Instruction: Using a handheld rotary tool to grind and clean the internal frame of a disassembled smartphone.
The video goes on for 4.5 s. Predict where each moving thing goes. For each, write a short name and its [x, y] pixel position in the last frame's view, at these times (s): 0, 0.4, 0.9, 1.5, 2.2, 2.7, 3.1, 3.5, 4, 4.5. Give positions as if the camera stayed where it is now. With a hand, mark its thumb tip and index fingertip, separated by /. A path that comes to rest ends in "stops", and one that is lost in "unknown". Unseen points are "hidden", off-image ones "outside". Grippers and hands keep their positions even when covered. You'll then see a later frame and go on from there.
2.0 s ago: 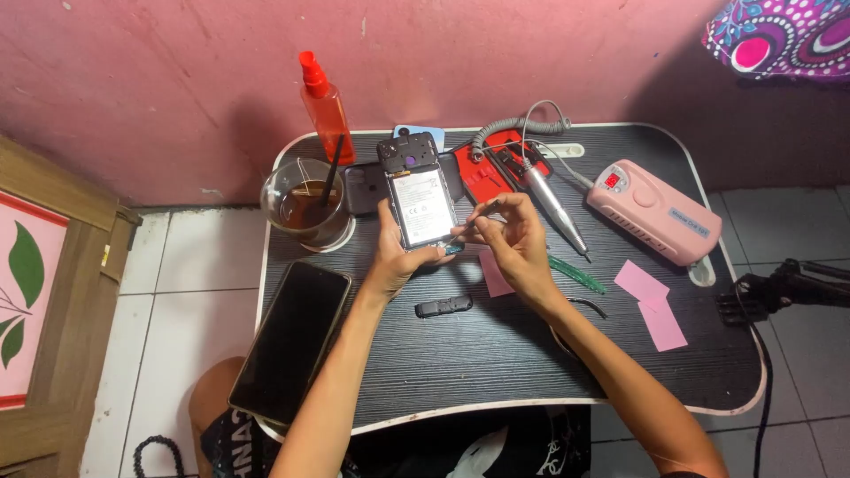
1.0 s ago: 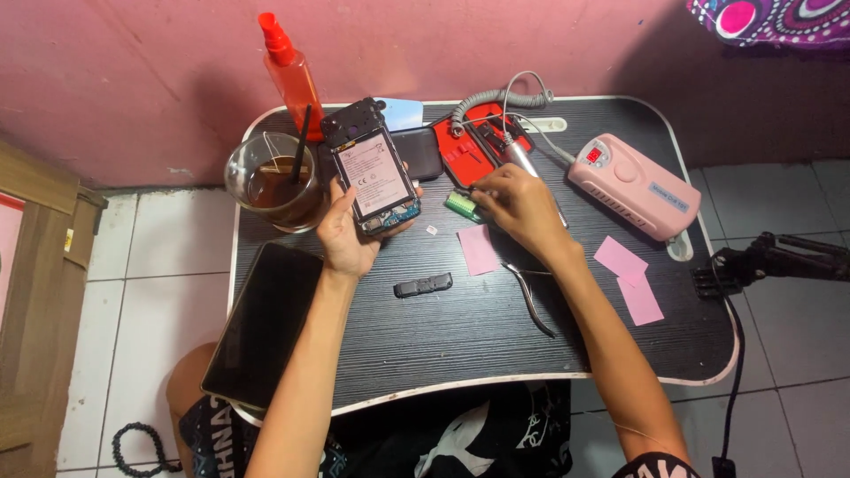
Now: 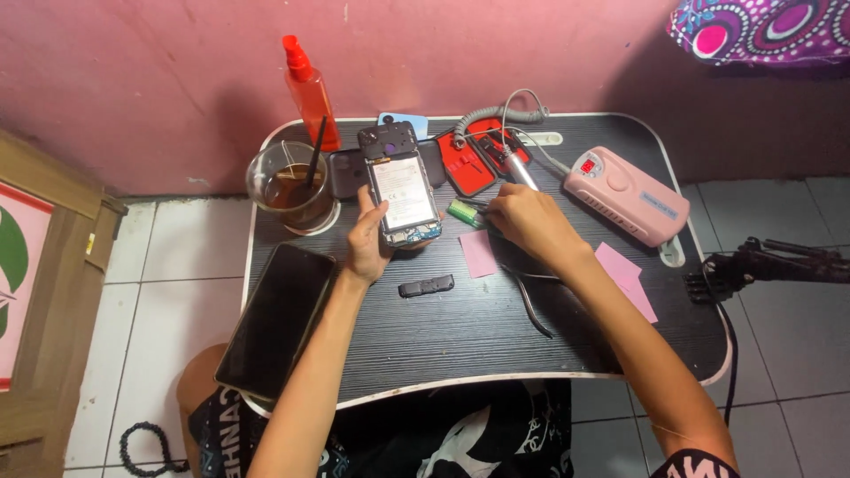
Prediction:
small black-handled screwdriver: [484, 204] [472, 196] [456, 183] [458, 202] [453, 204] [450, 206] [443, 211] [446, 209] [440, 213] [436, 211]
left hand: [388, 208]/[385, 181] [396, 210]/[387, 178] [422, 237]/[391, 183] [431, 237]/[394, 181] stops
right hand: [496, 222]/[495, 220] [507, 219]/[517, 211] [445, 195]/[444, 193] [450, 210]/[457, 194] [444, 216]/[450, 198] [444, 217]/[449, 200] [433, 221]/[434, 197] [442, 212]/[445, 196] [434, 224]/[447, 203] [437, 219]/[429, 187]

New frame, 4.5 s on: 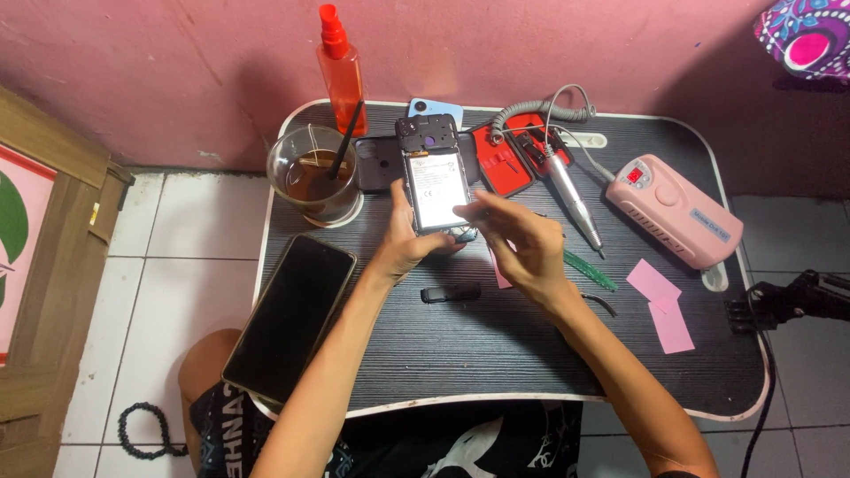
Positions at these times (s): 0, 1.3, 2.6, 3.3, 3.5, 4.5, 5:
small black-handled screwdriver: [475, 219] [475, 217] [481, 212] [494, 190] [507, 185] [470, 224] [469, 227]
right hand: [475, 226]/[471, 192] [474, 212]/[475, 189] [468, 220]/[489, 191] [499, 200]/[509, 172] [518, 195]/[515, 168] [464, 239]/[466, 235] [463, 232]/[467, 234]

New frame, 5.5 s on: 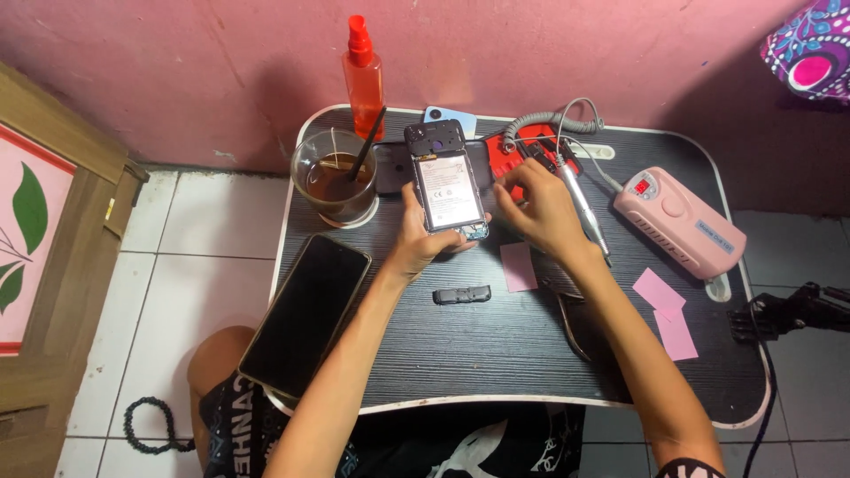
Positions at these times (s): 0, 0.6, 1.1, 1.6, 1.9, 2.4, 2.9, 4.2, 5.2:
disassembled smartphone with white battery: [446, 183] [426, 176] [428, 177] [438, 181] [439, 181] [446, 184] [448, 184] [449, 185] [430, 180]
silver rotary tool handpiece: [582, 207] [582, 207] [582, 207] [582, 207] [580, 196] [620, 181] [560, 212] [560, 213] [540, 146]
small black-handled screwdriver: hidden hidden [478, 235] [469, 250] stops
left hand: [478, 241]/[445, 180] [461, 231]/[423, 173] [462, 226]/[424, 171] [468, 232]/[432, 172] [468, 234]/[434, 174] [467, 239]/[439, 179] [466, 238]/[436, 180] [470, 241]/[438, 182] [463, 235]/[424, 174]
right hand: [493, 191]/[505, 190] [468, 182]/[465, 175] [479, 247]/[467, 242] [525, 221]/[524, 203] [575, 208]/[599, 194] [628, 167]/[607, 163] [517, 220]/[544, 196] [497, 230]/[531, 203] [506, 149]/[535, 136]

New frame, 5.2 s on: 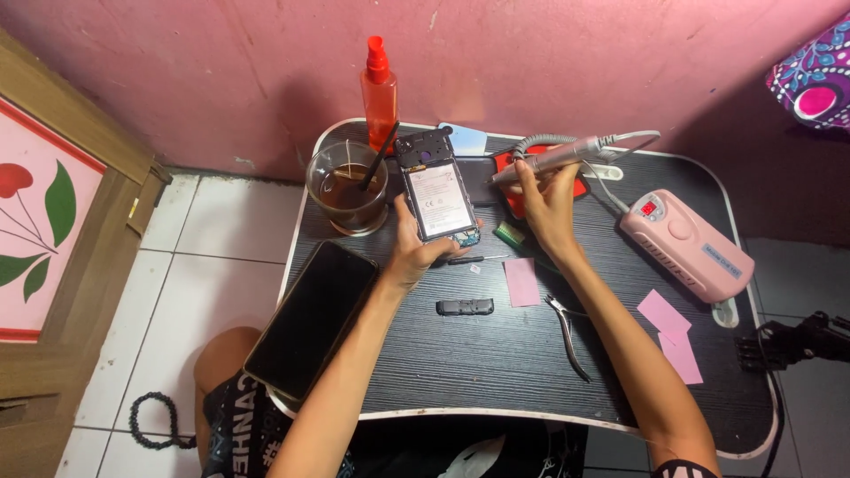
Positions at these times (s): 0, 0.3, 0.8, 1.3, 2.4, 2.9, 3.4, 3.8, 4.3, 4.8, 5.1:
disassembled smartphone with white battery: [437, 191] [436, 190] [494, 232] [573, 298] [477, 209] [472, 204] [470, 204] [471, 205] stops
silver rotary tool handpiece: [545, 162] [545, 161] [637, 179] [632, 214] [585, 217] [592, 219] [595, 222] [624, 224] stops
left hand: [467, 245]/[432, 185] [465, 243]/[430, 183] [511, 290]/[486, 222] [582, 380]/[564, 303] [465, 211]/[452, 189] [460, 213]/[459, 189] [447, 211]/[455, 191] [447, 212]/[455, 194] [455, 216]/[464, 192] [462, 219]/[463, 193] [481, 238]/[462, 196]
right hand: [513, 164]/[541, 152] [513, 165]/[542, 148] [596, 186]/[609, 165] [613, 209]/[611, 198] [578, 232]/[590, 212] [578, 235]/[590, 212] [576, 236]/[594, 217] [554, 237]/[564, 217] [501, 270]/[497, 263] [502, 269]/[496, 269] [533, 251]/[531, 245]

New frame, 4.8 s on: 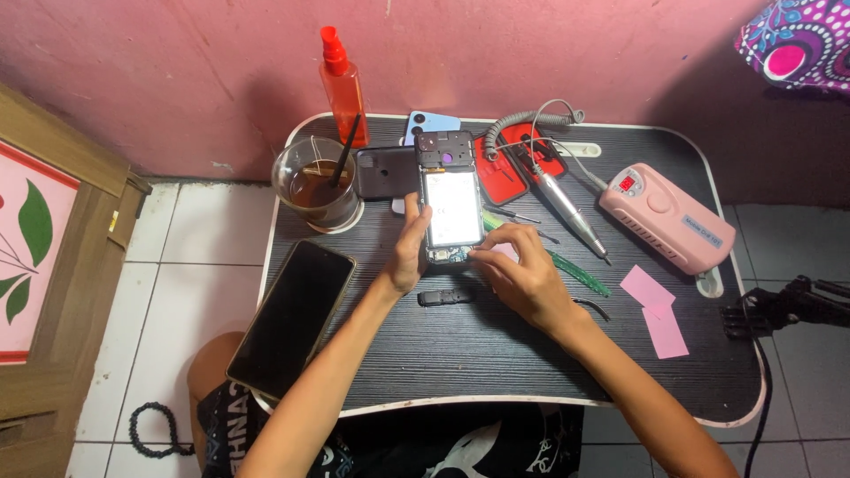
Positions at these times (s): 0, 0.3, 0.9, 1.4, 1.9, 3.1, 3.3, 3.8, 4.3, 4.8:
left hand: [435, 209]/[436, 182] [454, 227]/[435, 186] [467, 250]/[438, 190] stops
right hand: [479, 256]/[472, 257] [507, 236]/[505, 231] [503, 240]/[497, 238] [496, 245]/[490, 242] [474, 258]/[472, 257] [477, 254]/[473, 255] [478, 256]/[474, 255] [478, 258]/[475, 257] [477, 259]/[479, 248] [485, 259]/[485, 257]

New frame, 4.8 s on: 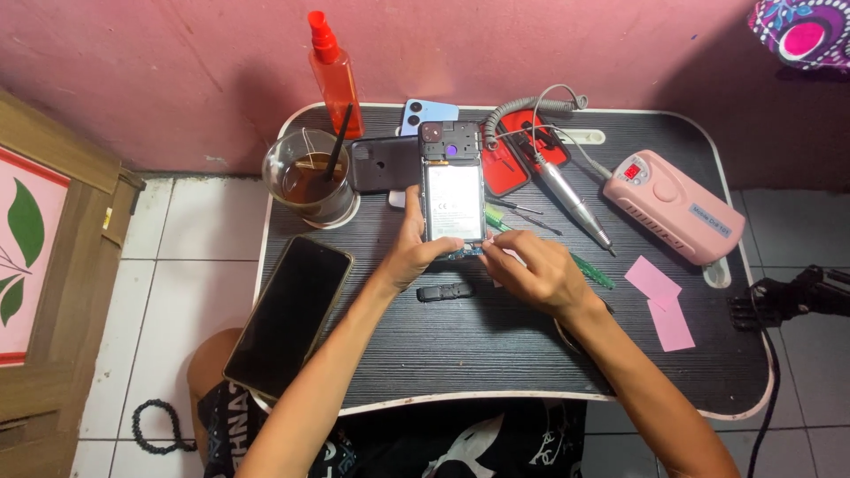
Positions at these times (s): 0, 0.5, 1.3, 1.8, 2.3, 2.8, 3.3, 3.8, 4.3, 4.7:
left hand: [468, 248]/[440, 188] [468, 250]/[442, 188] [471, 254]/[443, 192] [481, 274]/[446, 200] [474, 285]/[449, 197] [471, 283]/[450, 196] [480, 281]/[451, 196] [480, 272]/[450, 193] [486, 273]/[449, 195] [484, 264]/[445, 196]

